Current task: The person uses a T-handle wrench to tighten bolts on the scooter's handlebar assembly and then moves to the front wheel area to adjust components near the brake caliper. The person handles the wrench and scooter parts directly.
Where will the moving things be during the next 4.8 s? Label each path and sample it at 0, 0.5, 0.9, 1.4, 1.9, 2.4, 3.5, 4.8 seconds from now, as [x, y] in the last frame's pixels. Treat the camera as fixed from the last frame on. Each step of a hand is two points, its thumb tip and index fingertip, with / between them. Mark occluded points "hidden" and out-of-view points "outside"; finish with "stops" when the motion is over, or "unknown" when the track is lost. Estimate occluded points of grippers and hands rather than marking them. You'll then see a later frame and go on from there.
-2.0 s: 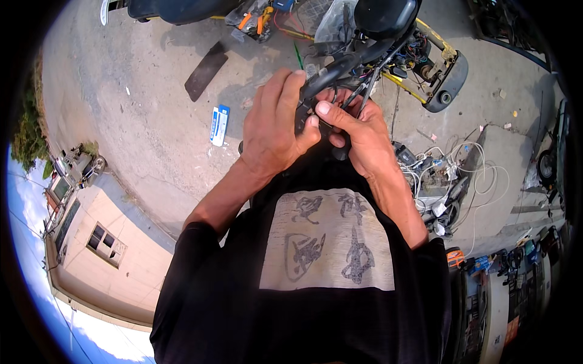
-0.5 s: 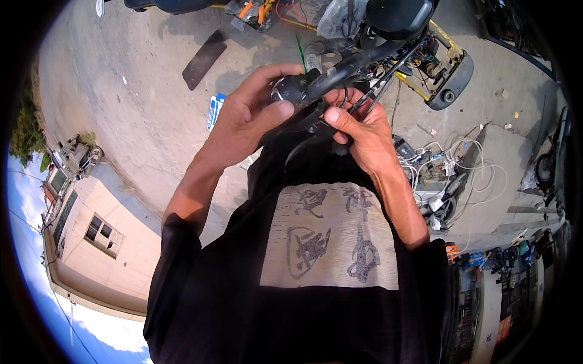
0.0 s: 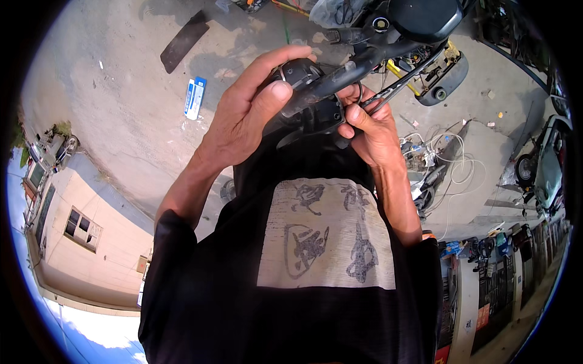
black handlebar switch housing: [297, 73] [301, 79] [297, 73] [297, 75] [289, 67] [288, 66] [277, 66] [289, 60]
black-handled screwdriver: [344, 140] [346, 145] [362, 131] stops
left hand: [288, 81]/[304, 53] [295, 92]/[309, 57] [275, 68]/[299, 51] [278, 80]/[301, 55] [282, 70]/[294, 47] [280, 57]/[295, 43] [256, 44]/[293, 53] [249, 38]/[289, 41]
right hand: [348, 107]/[339, 91] [350, 109]/[342, 93] [343, 108]/[337, 93] [343, 109]/[336, 95] [339, 105]/[335, 92] stops

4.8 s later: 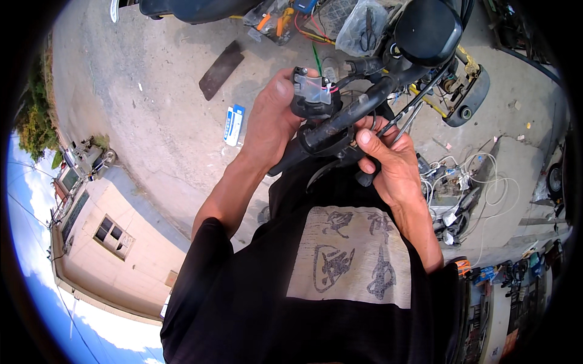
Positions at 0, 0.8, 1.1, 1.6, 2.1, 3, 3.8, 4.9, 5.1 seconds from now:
black handlebar switch housing: [313, 94] [318, 91] [315, 92] [307, 89] [311, 88] [312, 92] [323, 101] [347, 131] [346, 132]
black-handled screwdriver: [380, 158] [381, 157] [381, 156] [385, 156] [384, 158] [388, 155] [399, 144] [388, 114] [385, 114]
left hand: [275, 76]/[313, 75] [312, 99]/[320, 71] [299, 88]/[318, 67] [286, 74]/[315, 67] [293, 75]/[319, 72] [298, 81]/[320, 78] [315, 95]/[333, 96] [341, 115]/[351, 117] [340, 115]/[351, 116]
right hand: [361, 132]/[361, 128] [360, 133]/[357, 124] [360, 131]/[356, 121] [353, 141]/[354, 123] [353, 141]/[354, 122] [356, 140]/[356, 120] [354, 140]/[358, 122] [344, 123]/[353, 104] [342, 124]/[352, 102]

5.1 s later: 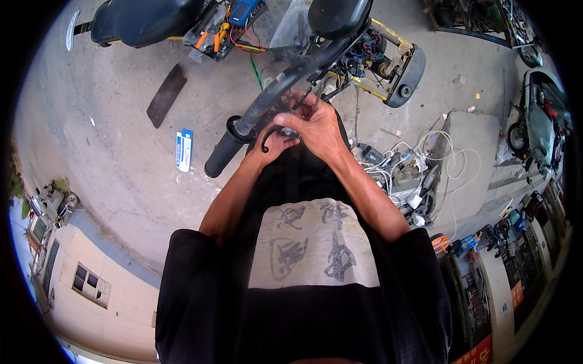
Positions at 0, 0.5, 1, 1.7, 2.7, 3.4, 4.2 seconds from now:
black handlebar switch housing: [288, 133] [300, 132] [325, 137] [364, 126] [362, 93] [357, 100] [320, 135]
black-handled screwdriver: [318, 102] [352, 137] [373, 153] [393, 140] [385, 125] [369, 127] [350, 165]
black scooter handlebar: [328, 50] [346, 21] stops
left hand: [280, 116]/[291, 117] [289, 126]/[302, 120] [319, 133]/[328, 122] [364, 134]/[361, 114] [369, 93]/[356, 92] [354, 96]/[347, 91] [316, 134]/[310, 131]
right hand: [277, 119]/[285, 97] [337, 128]/[335, 118] [368, 153]/[362, 136] [390, 140]/[386, 123] [390, 143]/[388, 125] [456, 89]/[449, 82] [501, 9]/[501, 9]

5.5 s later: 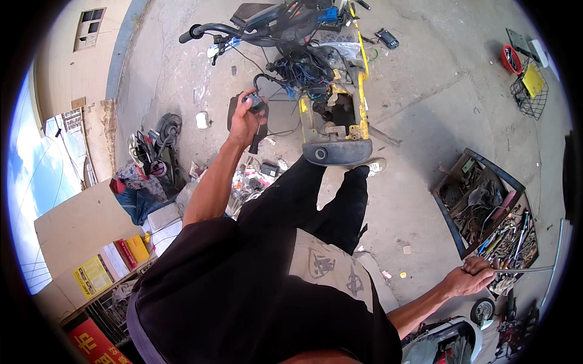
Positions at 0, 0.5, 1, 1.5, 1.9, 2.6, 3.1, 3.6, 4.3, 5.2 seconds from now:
black-handled screwdriver: [255, 141] [251, 140] [250, 124] [249, 127] [249, 126] [247, 126] [245, 125] [243, 123] [240, 130] hidden
steel T-handle wrench: [524, 270] [294, 130] [262, 126] [250, 119] [254, 120] [290, 122] [277, 132] [267, 129] [260, 122] [301, 119]
left hand: [248, 96]/[255, 88] [242, 97]/[259, 96] [241, 95]/[254, 94] [241, 96]/[254, 95] [240, 93]/[254, 91] [240, 89]/[260, 92] [235, 87]/[260, 88] [245, 86]/[263, 92] [245, 90]/[254, 96] [237, 80]/[255, 87]
right hand: [493, 270]/[495, 256] [288, 183]/[297, 166] [263, 172]/[257, 142] [256, 164]/[251, 136] [253, 160]/[247, 133] [271, 165]/[280, 156] [265, 169]/[273, 162] [279, 163]/[270, 138] [278, 156]/[267, 132] [293, 157]/[303, 140]

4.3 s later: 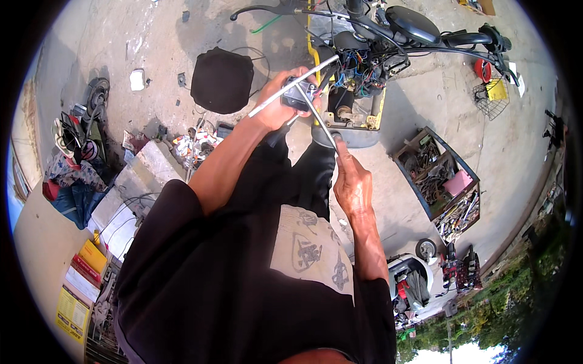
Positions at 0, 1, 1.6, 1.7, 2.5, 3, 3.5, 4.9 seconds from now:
black handlebar switch housing: [298, 94] [306, 82] [318, 74] [320, 74] [307, 80] [308, 90] [335, 82] [320, 84]
black-handled screwdriver: [288, 126] hidden hidden hidden [293, 122] [290, 128] hidden [313, 126]
steel T-handle wrench: [319, 118] [372, 127] [381, 150] [380, 151] [351, 136] [384, 153] [394, 161] hidden
left hand: [295, 70]/[311, 82] [295, 56]/[313, 69] [310, 63]/[317, 65] [311, 63]/[318, 66] [297, 54]/[319, 64] [299, 59]/[321, 71] [326, 72]/[335, 72] [308, 60]/[334, 75]
right hand: [344, 163]/[342, 140] [366, 167]/[373, 150] [362, 185]/[369, 170] [360, 186]/[367, 171] [346, 190]/[353, 166] [358, 194]/[369, 171] [372, 197]/[376, 181] [313, 136]/[319, 118]

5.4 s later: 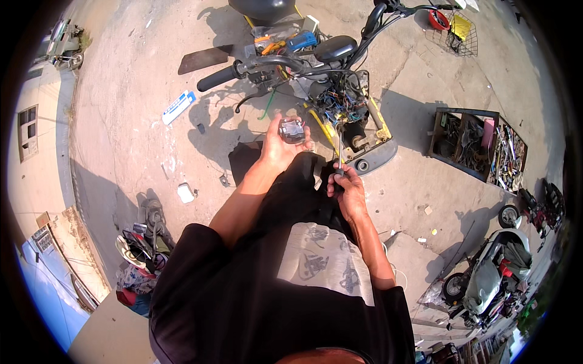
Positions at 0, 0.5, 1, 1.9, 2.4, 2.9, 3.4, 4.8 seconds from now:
black handlebar switch housing: [291, 130] [273, 132] [261, 123] [262, 123] [260, 131] [255, 134] hidden [272, 52]
black-handled screwdriver: [340, 167] [335, 157] [323, 149] [293, 122] [286, 122] [279, 103] [278, 112] [277, 112]
black scooter handlebar: [335, 69] [335, 69] [335, 69] [331, 79] [335, 76] [332, 72] [322, 70] [309, 58]
left hand: [278, 113]/[299, 120] [258, 121]/[278, 122] [251, 112]/[265, 115] [260, 118]/[269, 116] [254, 122]/[267, 123] [249, 126]/[260, 126] [242, 82]/[253, 84] [276, 57]/[284, 47]
right hand: [336, 174]/[334, 165] [328, 159]/[327, 164] [317, 149]/[313, 157] [282, 108]/[289, 105] [272, 112]/[285, 105] [267, 94]/[275, 94] [266, 107]/[268, 103] [263, 108]/[270, 103]

